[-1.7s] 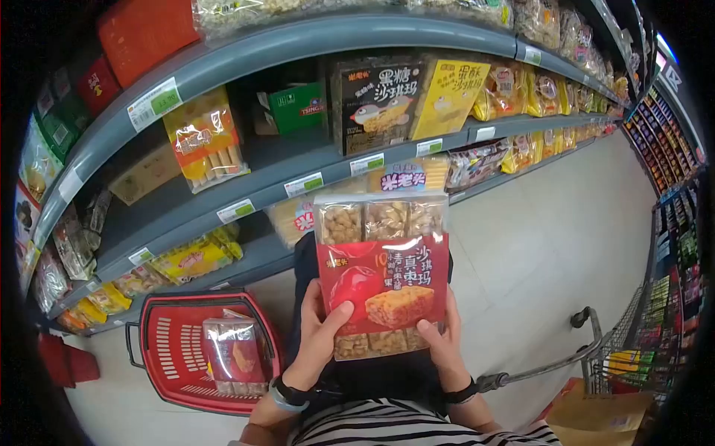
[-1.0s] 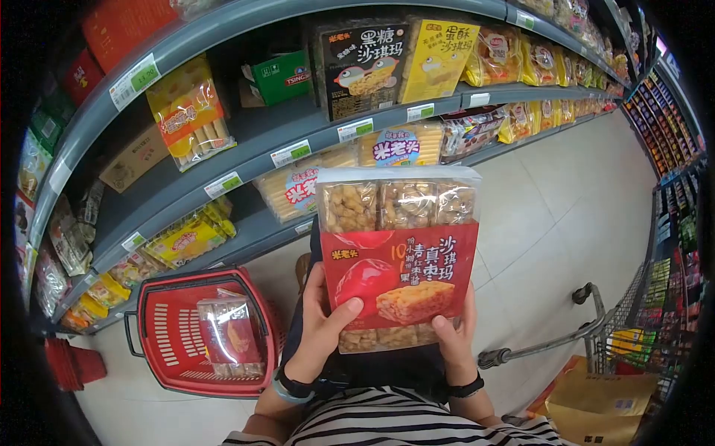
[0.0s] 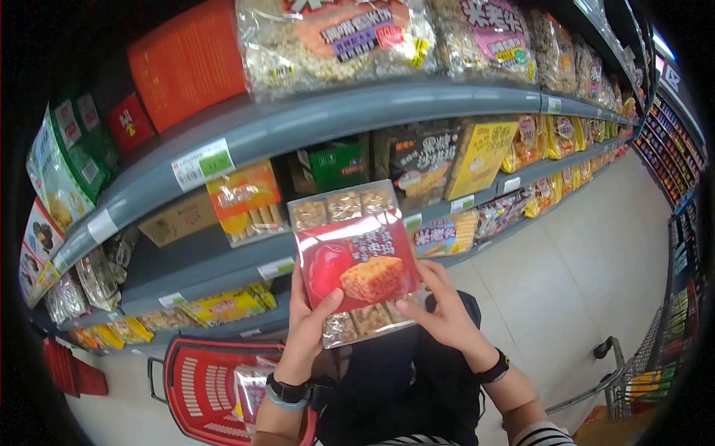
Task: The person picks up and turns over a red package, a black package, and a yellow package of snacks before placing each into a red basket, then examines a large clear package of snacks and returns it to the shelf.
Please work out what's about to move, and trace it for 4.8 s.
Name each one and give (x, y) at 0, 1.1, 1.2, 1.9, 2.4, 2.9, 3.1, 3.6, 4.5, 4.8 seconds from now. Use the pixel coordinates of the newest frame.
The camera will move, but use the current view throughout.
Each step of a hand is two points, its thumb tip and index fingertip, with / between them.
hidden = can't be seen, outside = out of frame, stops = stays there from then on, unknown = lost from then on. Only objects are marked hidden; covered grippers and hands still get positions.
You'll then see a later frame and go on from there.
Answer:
red sachima snack package: (355, 263) (320, 178) stops
black sachima snack package: (420, 167) (410, 164) (415, 167) (485, 246) (469, 343) (471, 355) (469, 355) (455, 356) (467, 363) (333, 359)
left hand: (341, 291)/(309, 257) (311, 203)/(276, 175) (334, 206)/(299, 175) (430, 265)/(434, 229) (440, 338)/(436, 317) (446, 359)/(439, 330) (442, 358)/(435, 330) (420, 359)/(414, 330) (449, 393)/(440, 348) (318, 379)/(288, 348)
right hand: (404, 302)/(414, 257) (401, 159)/(415, 131) (405, 164)/(416, 135) (487, 286)/(517, 255) (504, 365)/(495, 335) (504, 379)/(492, 350) (503, 378)/(490, 350) (498, 376)/(481, 346) (480, 353)/(443, 349) (365, 369)/(366, 340)

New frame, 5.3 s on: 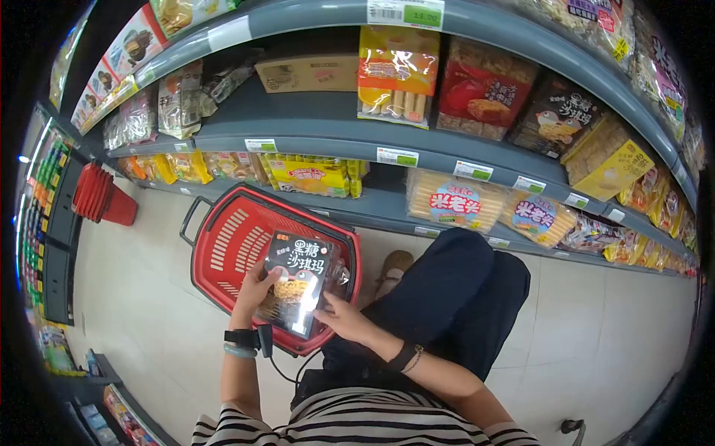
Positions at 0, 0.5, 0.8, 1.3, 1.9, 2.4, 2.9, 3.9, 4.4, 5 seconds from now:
black sachima snack package: (295, 283) (321, 286) (330, 287) stops
yellow sachima snack package: (611, 164) (611, 164) (611, 164) (614, 165) (609, 268) (549, 314) (530, 318) (538, 344) (537, 320) (511, 292)
left hand: (281, 272)/(277, 262) (321, 251)/(308, 217) (506, 259)/(512, 209) (612, 188)/(593, 142) (606, 251)/(624, 222) (549, 297)/(543, 266) (509, 303)/(509, 264) (525, 308)/(521, 259) (504, 277)/(505, 272) (488, 266)/(501, 274)
right hand: (312, 313)/(319, 292) (389, 281)/(379, 268) (566, 222)/(563, 215) (638, 186)/(629, 175) (600, 290)/(623, 274) (565, 345)/(561, 319) (552, 356)/(550, 324) (509, 338)/(489, 323) (524, 328)/(505, 303) (539, 319)/(522, 299)

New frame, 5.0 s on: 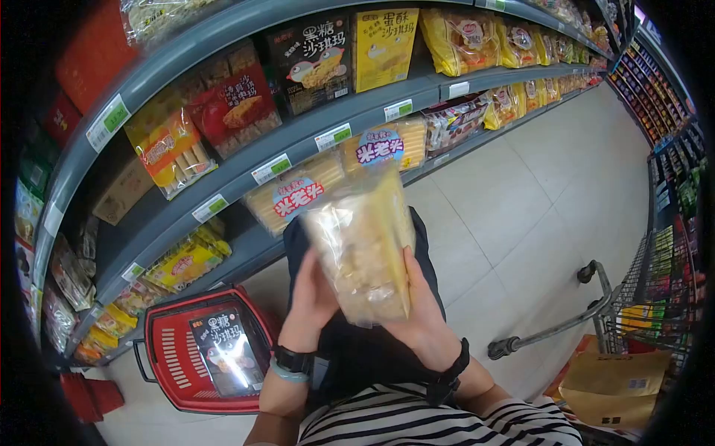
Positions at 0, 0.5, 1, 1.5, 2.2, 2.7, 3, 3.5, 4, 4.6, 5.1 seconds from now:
yellow sachima snack package: (363, 245) (357, 244) (352, 245) (362, 249) (338, 279) (344, 257) (360, 264) (376, 272) (377, 274) (364, 277) (363, 276)
left hand: (313, 244)/(343, 237) (310, 258)/(308, 230) (304, 262)/(299, 233) (293, 266)/(301, 231) (307, 255)/(335, 246) (317, 294)/(302, 248) (324, 282)/(315, 241) (325, 285)/(318, 242) (323, 286)/(315, 243) (311, 275)/(311, 249) (326, 269)/(318, 245)
right hand: (404, 251)/(371, 247) (397, 267)/(410, 230) (424, 253)/(409, 230) (433, 249)/(413, 231) (361, 320)/(377, 248) (365, 317)/(389, 253) (384, 289)/(399, 242) (416, 276)/(410, 249) (420, 275)/(410, 251) (426, 286)/(410, 242) (418, 286)/(408, 243)

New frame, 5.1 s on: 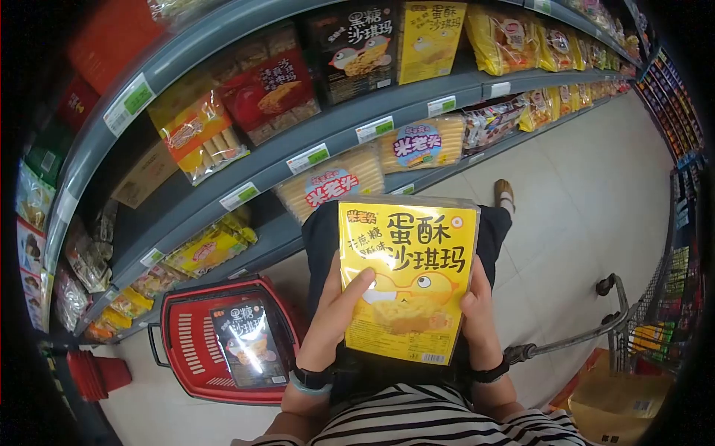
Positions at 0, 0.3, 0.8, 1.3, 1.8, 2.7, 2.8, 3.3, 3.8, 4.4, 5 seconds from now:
yellow sachima snack package: (407, 281) (413, 276) (443, 274) (450, 284) (456, 285) (446, 278) (447, 277) (446, 277) (452, 281) (449, 279) (442, 279)
left hand: (369, 271)/(359, 244) (371, 265)/(364, 241) (397, 263)/(396, 234) (406, 273)/(402, 241) (410, 288)/(398, 244) (406, 270)/(398, 235) (406, 269)/(399, 235) (409, 268)/(401, 234) stops
right hand: (465, 296)/(453, 249) (469, 282)/(453, 249) (503, 264)/(469, 254) (510, 271)/(476, 261) (519, 284)/(483, 267) (502, 269)/(469, 260) (502, 269)/(469, 261) (502, 270)/(471, 260) (507, 282)/(476, 265) (505, 275)/(473, 263) (499, 271)/(465, 263)

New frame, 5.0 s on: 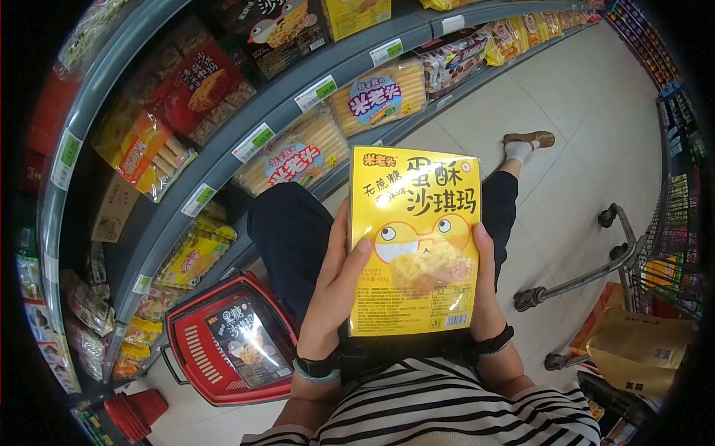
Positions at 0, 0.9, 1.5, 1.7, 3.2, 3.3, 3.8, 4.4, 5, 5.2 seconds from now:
yellow sachima snack package: (414, 242) (414, 244) (416, 246) (417, 246) (411, 246) (412, 246) (413, 249) (416, 255) (372, 269) (374, 245)

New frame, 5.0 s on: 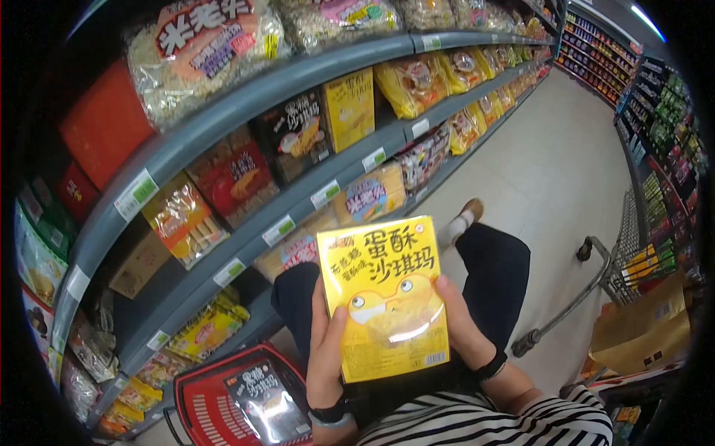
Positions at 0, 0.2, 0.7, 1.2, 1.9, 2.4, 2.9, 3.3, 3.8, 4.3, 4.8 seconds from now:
yellow sachima snack package: (383, 299) (381, 290) (383, 216) (386, 214) (392, 178) (375, 171) (386, 181) (385, 178) (380, 122) (363, 110) (368, 122)
yellow sachima snack package: (350, 108) (350, 108) (350, 108) (350, 108) (350, 108) (352, 107) (371, 112) (352, 111) (349, 95) stops
left hand: (344, 308)/(331, 277) (345, 296)/(333, 275) (365, 219)/(347, 212) (368, 216)/(353, 216) (383, 191)/(364, 192) (370, 185)/(350, 181) (384, 198)/(363, 196) (383, 194)/(359, 193) (379, 132)/(345, 132) (367, 127)/(336, 117) (368, 147)/(333, 139)
right hand: (437, 278)/(415, 275) (425, 266)/(405, 267) (414, 198)/(401, 203) (406, 195)/(395, 201) (424, 156)/(407, 151) (376, 76)/(371, 69) (391, 107)/(397, 90) (365, 86)/(363, 79) (410, 133)/(395, 106) (388, 134)/(374, 117) (387, 131)/(381, 106)

